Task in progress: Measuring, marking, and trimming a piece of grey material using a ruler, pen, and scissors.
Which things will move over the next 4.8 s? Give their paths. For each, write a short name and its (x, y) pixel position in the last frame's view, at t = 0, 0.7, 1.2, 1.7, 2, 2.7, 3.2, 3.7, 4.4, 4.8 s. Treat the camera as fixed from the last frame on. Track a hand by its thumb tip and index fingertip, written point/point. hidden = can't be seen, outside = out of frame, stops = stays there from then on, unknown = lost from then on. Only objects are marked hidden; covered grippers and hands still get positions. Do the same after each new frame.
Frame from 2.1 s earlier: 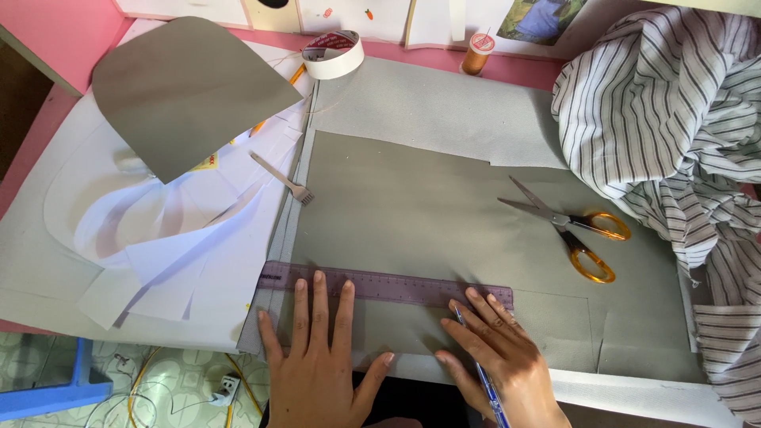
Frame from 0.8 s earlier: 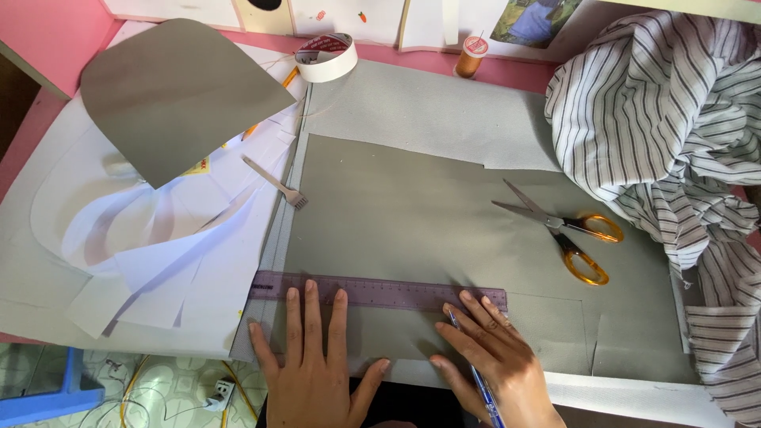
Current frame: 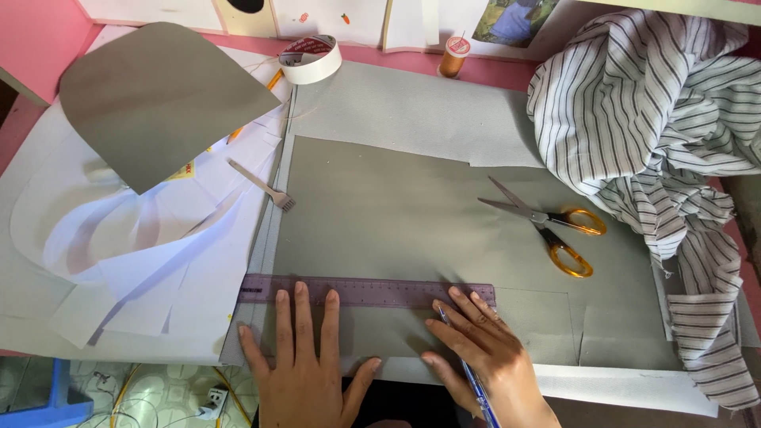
left hand: (380, 356)/(331, 292) (382, 357)/(355, 295) (382, 359)/(354, 294) (383, 358)/(353, 295) (383, 359)/(354, 293) (382, 358)/(353, 292) (383, 361)/(353, 293) (380, 364)/(353, 300) (378, 361)/(353, 297) (396, 371)/(371, 303)
right hand: (421, 354)/(426, 324) (423, 355)/(425, 325) (422, 355)/(426, 327) (421, 354)/(427, 328) (421, 354)/(428, 328) (422, 351)/(427, 324) (425, 352)/(432, 331) (428, 352)/(433, 330) (426, 349)/(432, 331) (444, 351)/(447, 331)

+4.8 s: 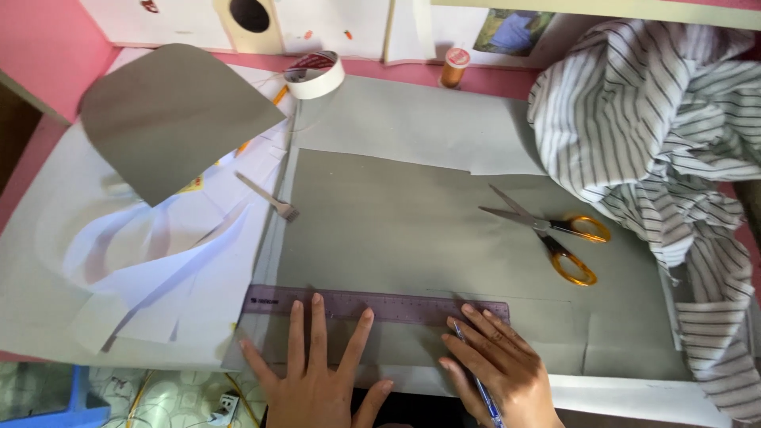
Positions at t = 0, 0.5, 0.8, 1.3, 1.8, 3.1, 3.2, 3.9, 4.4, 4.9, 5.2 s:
translucent purple ruler: (377, 307) (397, 306) (391, 306) (391, 305) (391, 305) (414, 320) (441, 315) (543, 367) (536, 362) (488, 301) (490, 294)
blue ballpoint pen: (478, 383) (503, 383) (493, 379) (493, 378) (494, 381) outside outside outside outside outside (552, 417)
left hand: (395, 379)/(369, 311) (398, 379)/(370, 311) (389, 374)/(340, 308) (387, 371)/(332, 304) (389, 372)/(332, 305) (343, 395)/(349, 381) (359, 408)/(371, 377) outside (289, 375)/(282, 359) outside (246, 341)/(243, 323)
right hand: (441, 359)/(444, 339) (464, 363)/(469, 336) (454, 362)/(460, 334) (453, 362)/(459, 334) (454, 363)/(460, 336) (487, 422)/(498, 423) outside outside outside (494, 418)/(506, 411) (537, 422)/(537, 395)

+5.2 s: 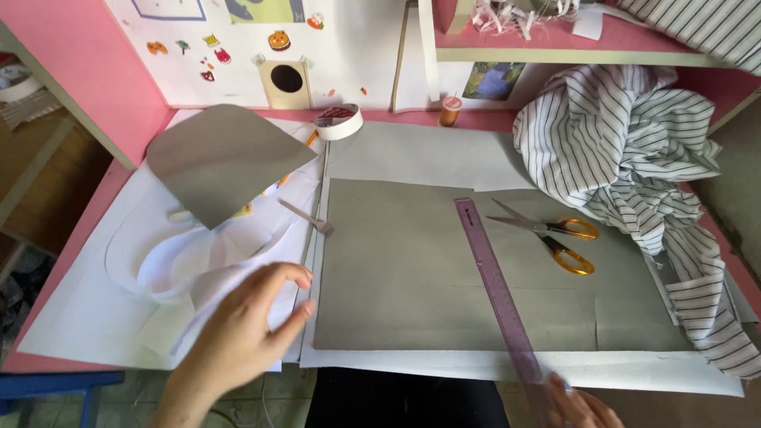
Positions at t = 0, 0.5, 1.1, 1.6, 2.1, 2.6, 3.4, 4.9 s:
translucent purple ruler: (498, 292) (491, 284) (340, 331) (298, 389) (296, 383) (296, 384) (292, 376) (295, 390)
blue ballpoint pen: (571, 398) (521, 348) (366, 402) (376, 385) (371, 382) (372, 379) (370, 379) (372, 385)
left hand: (308, 307)/(305, 292) (310, 275)/(313, 230) (344, 310)/(329, 229) (308, 385)/(315, 267) (309, 385)/(309, 269) (307, 391)/(311, 277) (305, 391)/(301, 263) (307, 394)/(313, 280)
right hand: (558, 407)/(554, 378) (479, 339)/(496, 290) (323, 401)/(340, 339) (345, 359)/(353, 330) (348, 346)/(347, 331) (350, 346)/(349, 329) (350, 346)/(347, 330) (348, 353)/(348, 334)

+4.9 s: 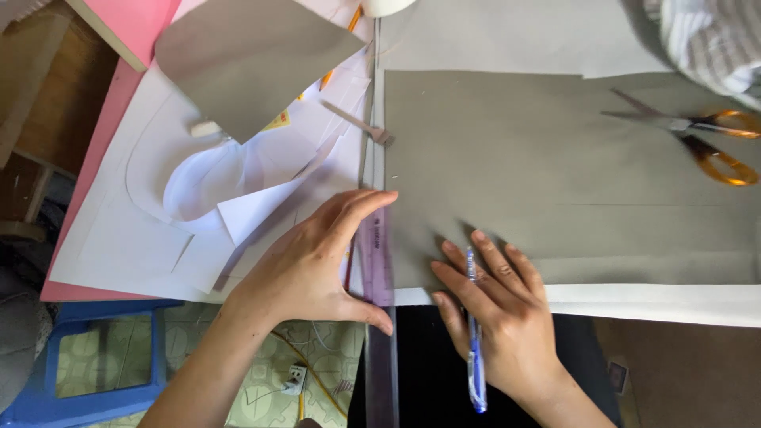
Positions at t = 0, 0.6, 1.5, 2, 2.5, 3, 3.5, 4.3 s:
translucent purple ruler: (380, 334) (575, 324) (583, 323) (579, 319) (579, 319) (578, 315) stops
blue ballpoint pen: (474, 328) (701, 363) (690, 353) (688, 351) stops
left hand: (392, 337)/(391, 197) (568, 220)/(567, 165) (589, 338)/(586, 219) (582, 332)/(583, 207) (585, 327)/(580, 208) (585, 328)/(583, 206) (584, 329)/(579, 211) (581, 329)/(567, 205)
right hand: (438, 289)/(437, 267) (656, 308)/(656, 290) (648, 305)/(653, 291) (644, 306)/(650, 291) (645, 307)/(649, 294) stops

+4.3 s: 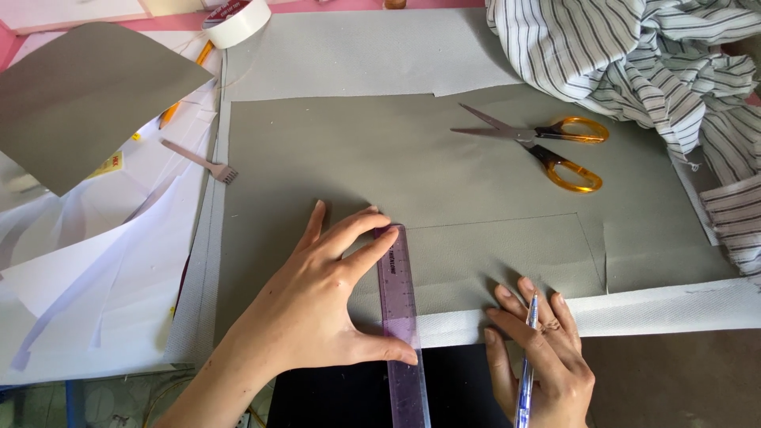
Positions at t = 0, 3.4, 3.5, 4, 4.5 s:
translucent purple ruler: (402, 351) (423, 353) (420, 353) (417, 344) (417, 356)
blue ballpoint pen: (527, 371) (621, 399) (667, 360) (505, 217) (563, 201)
left hand: (414, 365)/(395, 230) (432, 375)/(411, 239) (432, 375)/(410, 234) (428, 372)/(406, 235) (429, 374)/(416, 228)
right hand: (492, 325)/(490, 317) (668, 411)/(572, 415) (645, 299)/(610, 302) (429, 202)/(461, 229) (491, 162)/(480, 186)

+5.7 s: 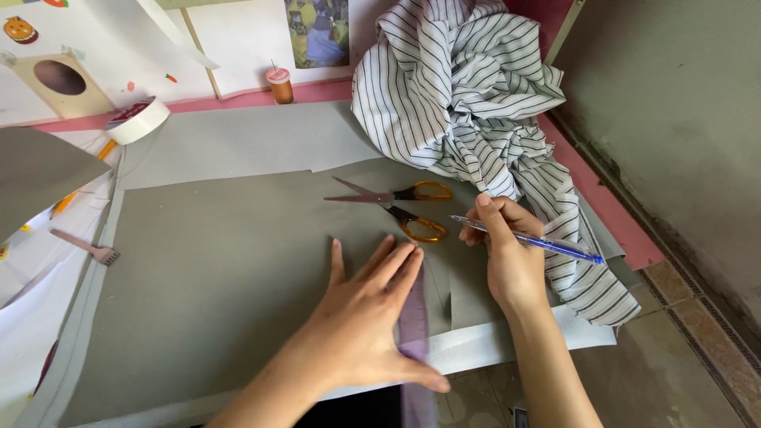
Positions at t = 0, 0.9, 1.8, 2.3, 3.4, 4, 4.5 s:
translucent purple ruler: (414, 354) (432, 354) (429, 353) (429, 351) stops

